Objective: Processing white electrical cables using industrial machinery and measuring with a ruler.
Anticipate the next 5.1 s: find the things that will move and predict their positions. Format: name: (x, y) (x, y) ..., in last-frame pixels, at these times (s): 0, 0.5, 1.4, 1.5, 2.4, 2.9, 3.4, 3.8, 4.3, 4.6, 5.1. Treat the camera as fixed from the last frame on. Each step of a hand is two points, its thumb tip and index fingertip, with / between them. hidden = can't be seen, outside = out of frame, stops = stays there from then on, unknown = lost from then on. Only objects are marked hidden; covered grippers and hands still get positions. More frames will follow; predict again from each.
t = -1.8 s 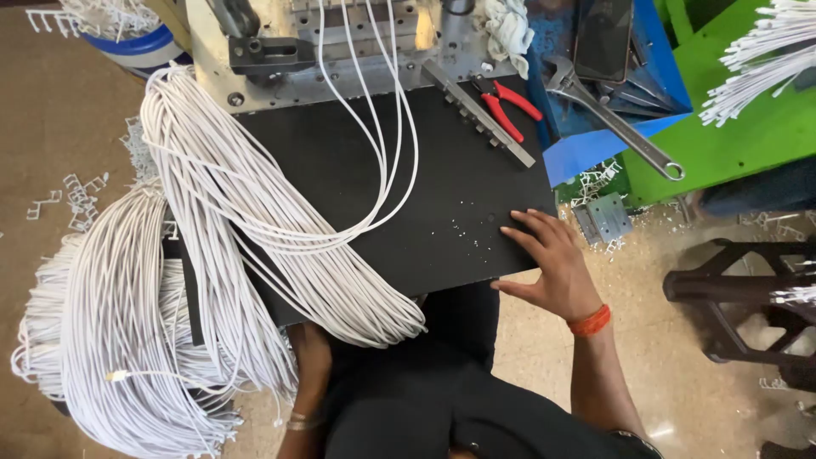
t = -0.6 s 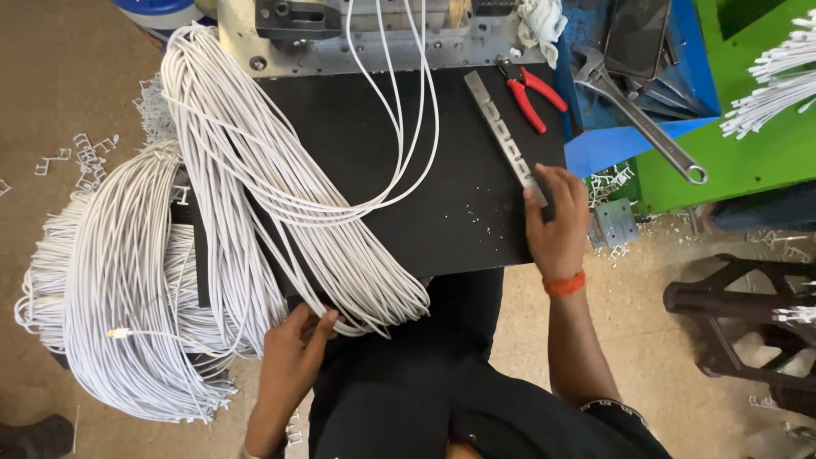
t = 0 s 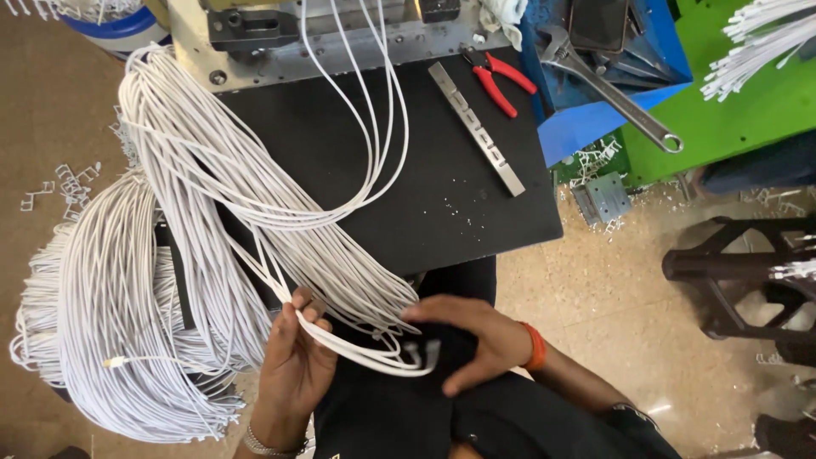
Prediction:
bunch of four white cables: (296, 312) (337, 315) (451, 268) (451, 275) (457, 281) (452, 280) (444, 282) (442, 292) (418, 270) (378, 255) (374, 253)
left hand: (284, 308)/(303, 305) (297, 293)/(313, 288) (462, 279)/(446, 294) (461, 287)/(444, 300) (498, 78)/(510, 51) (473, 97)/(471, 99) (556, 162)/(542, 123) (534, 168)/(536, 170) (568, 99)/(567, 109) (486, 112)/(487, 110) (488, 106)/(483, 108)
right hand: (438, 382)/(414, 300) (455, 394)/(423, 377) (563, 187)/(525, 175) (550, 190)/(524, 180) (548, 197)/(526, 210) (548, 197)/(526, 209) (535, 206)/(521, 191) (573, 236)/(542, 232) (568, 197)/(531, 199) (550, 186)/(518, 187) (549, 184)/(515, 190)

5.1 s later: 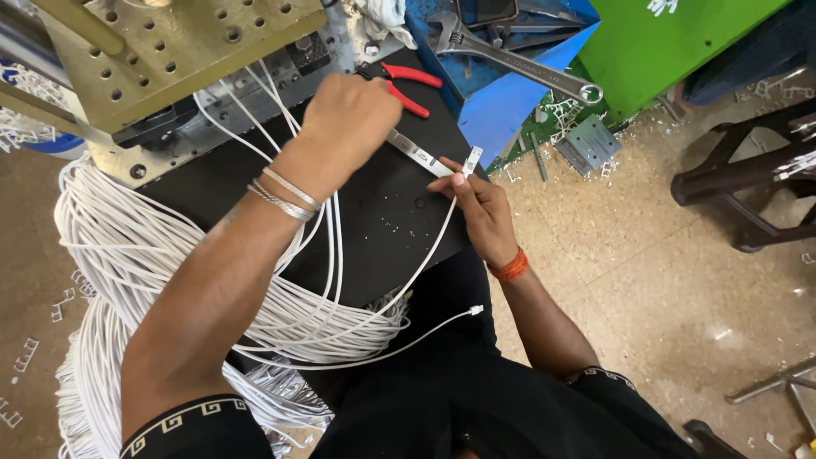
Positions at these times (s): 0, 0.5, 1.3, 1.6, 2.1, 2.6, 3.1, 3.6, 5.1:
bunch of four white cables: (337, 280) (344, 281) (358, 286) (346, 280) (346, 283) (336, 284) (336, 284) (336, 284) (364, 322)
left hand: (376, 115)/(372, 118) (430, 153)/(407, 141) (426, 109)/(434, 83) (412, 142)/(399, 141) (404, 141)/(401, 143) (221, 344)/(230, 313) (354, 410)/(355, 357) outside (390, 244)/(384, 191)
right hand: (458, 175)/(433, 187) (453, 183)/(437, 192) (458, 190)/(435, 210) (453, 187)/(440, 210) (446, 192)/(437, 208) (397, 343)/(404, 329) (401, 371)/(388, 362) (367, 285)/(342, 280) (379, 308)/(379, 290)

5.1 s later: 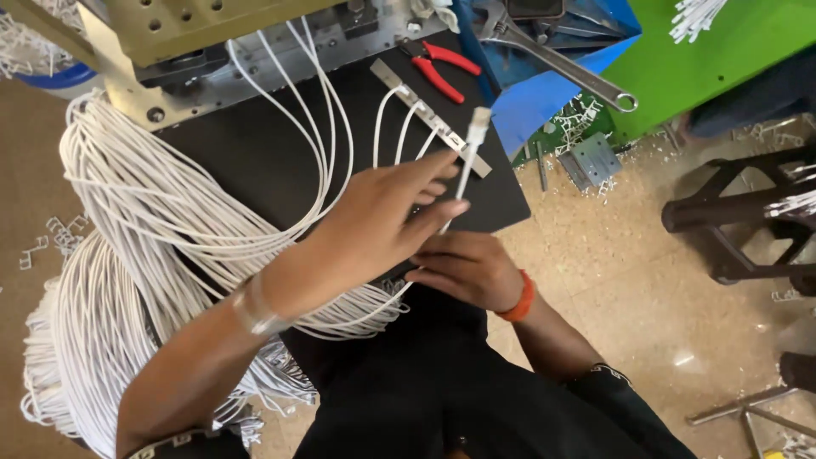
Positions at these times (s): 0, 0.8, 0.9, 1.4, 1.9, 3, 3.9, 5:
bunch of four white cables: (395, 291) (370, 270) (370, 277) (358, 306) (354, 301) (330, 301) (336, 300) (324, 301)
left hand: (457, 206)/(460, 152) (505, 177)/(516, 159) (506, 188)/(525, 172) (487, 211)/(494, 196) (469, 226)/(473, 203) (447, 240)/(452, 217) (448, 232)/(455, 209) (445, 243)/(463, 218)
right hand: (416, 277)/(419, 258) (580, 176)/(544, 155) (557, 185)/(537, 167) (494, 211)/(498, 196) (478, 221)/(481, 209) (461, 221)/(466, 210) (473, 201)/(468, 242) (469, 206)/(466, 248)

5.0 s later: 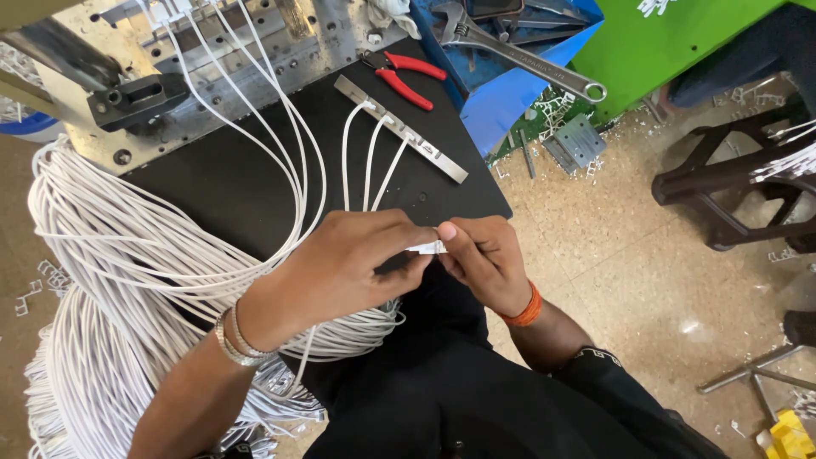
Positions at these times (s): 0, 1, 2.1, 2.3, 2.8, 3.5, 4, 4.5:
slotted metal jig bar: (400, 129) (418, 132) (414, 132) (412, 131) (407, 138) stops
bunch of four white cables: (314, 334) (357, 277) (358, 271) (358, 273) (362, 282) stops
left hand: (425, 265)/(439, 239) (435, 154)/(432, 153) (434, 141)/(430, 145) (445, 154)/(442, 153) (238, 44)/(239, 33) outside (194, 3)/outside outside
right hand: (447, 222)/(450, 263) (456, 185)/(464, 160) (457, 188)/(465, 165) (457, 188)/(464, 165) (449, 190)/(458, 173) stops

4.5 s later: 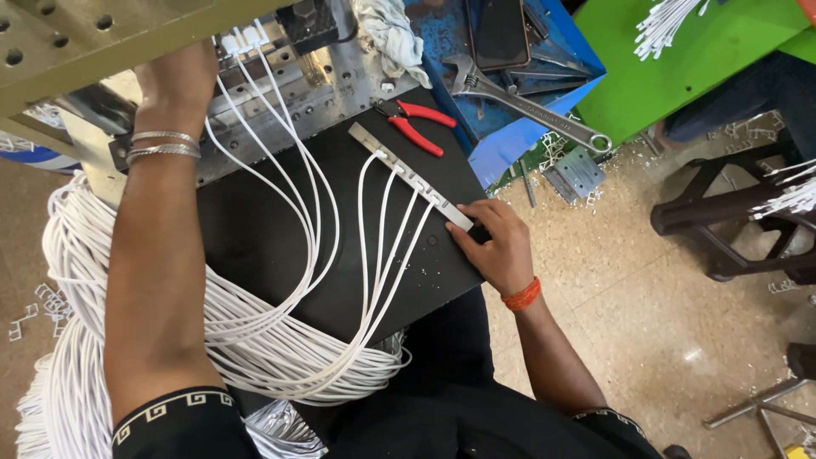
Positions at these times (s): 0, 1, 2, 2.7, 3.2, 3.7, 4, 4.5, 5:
slotted metal jig bar: (411, 176) (411, 174) (415, 177) (418, 174) (416, 176) (416, 179) (417, 180) (397, 187) (397, 187)
slotted metal jig bar: (245, 41) (245, 41) (245, 41) (245, 41) (245, 41) (245, 41) (245, 41) (245, 41) (230, 75)
left hand: (197, 30)/(197, 27) (205, 31)/(207, 26) (223, 28)/(222, 18) (203, 61)/(207, 38) (3, 275)/(9, 275) (236, 57)/(218, 47) (242, 81)/(241, 73) (257, 165)/(200, 145) (266, 159)/(277, 151)
right hand: (452, 225)/(463, 208) (452, 225)/(462, 208) (454, 227)/(465, 209) (459, 226)/(469, 207) (456, 225)/(466, 207) (456, 227)/(469, 210) (457, 227)/(470, 211) (374, 88)/(375, 77) (282, 52)/(282, 42)

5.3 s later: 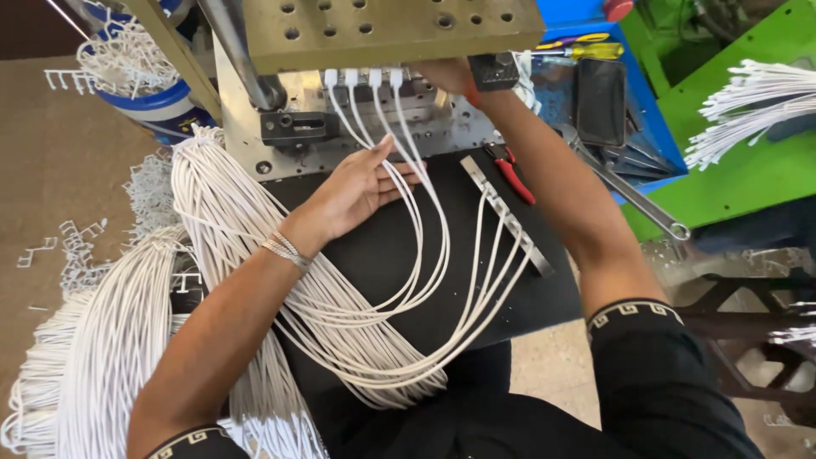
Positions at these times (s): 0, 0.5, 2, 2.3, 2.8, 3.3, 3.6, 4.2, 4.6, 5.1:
slotted metal jig bar: (506, 215) (506, 215) (398, 55) (379, 54) (394, 52) (394, 57) (393, 60) (386, 54) (381, 50) (375, 45)
slotted metal jig bar: (366, 79) (487, 123) (518, 169) stops
bunch of four white cables: (459, 334) (459, 334) (432, 212) (429, 204) (421, 212) (422, 214) (428, 212) (430, 203) stops
bunch of four white cables: (428, 255) (219, 399) hidden hidden hidden hidden hidden hidden hidden hidden
left hand: (386, 137)/(408, 151) outside/(28, 384) (452, 213)/(430, 247) (448, 199)/(419, 231) (383, 89)/(372, 56) (403, 95)/(388, 55) (396, 79)/(382, 53) (373, 79)/(368, 53) (388, 84)/(371, 51) (345, 30)/(344, 32)
right hand: (407, 72)/(420, 71) (526, 147)/(534, 143) (433, 46)/(438, 30) (426, 33)/(408, 14) (412, 50)/(415, 33) (407, 46)/(413, 28) (397, 55)/(406, 26) outside (417, 49)/(411, 33) (503, 260)/(502, 235)

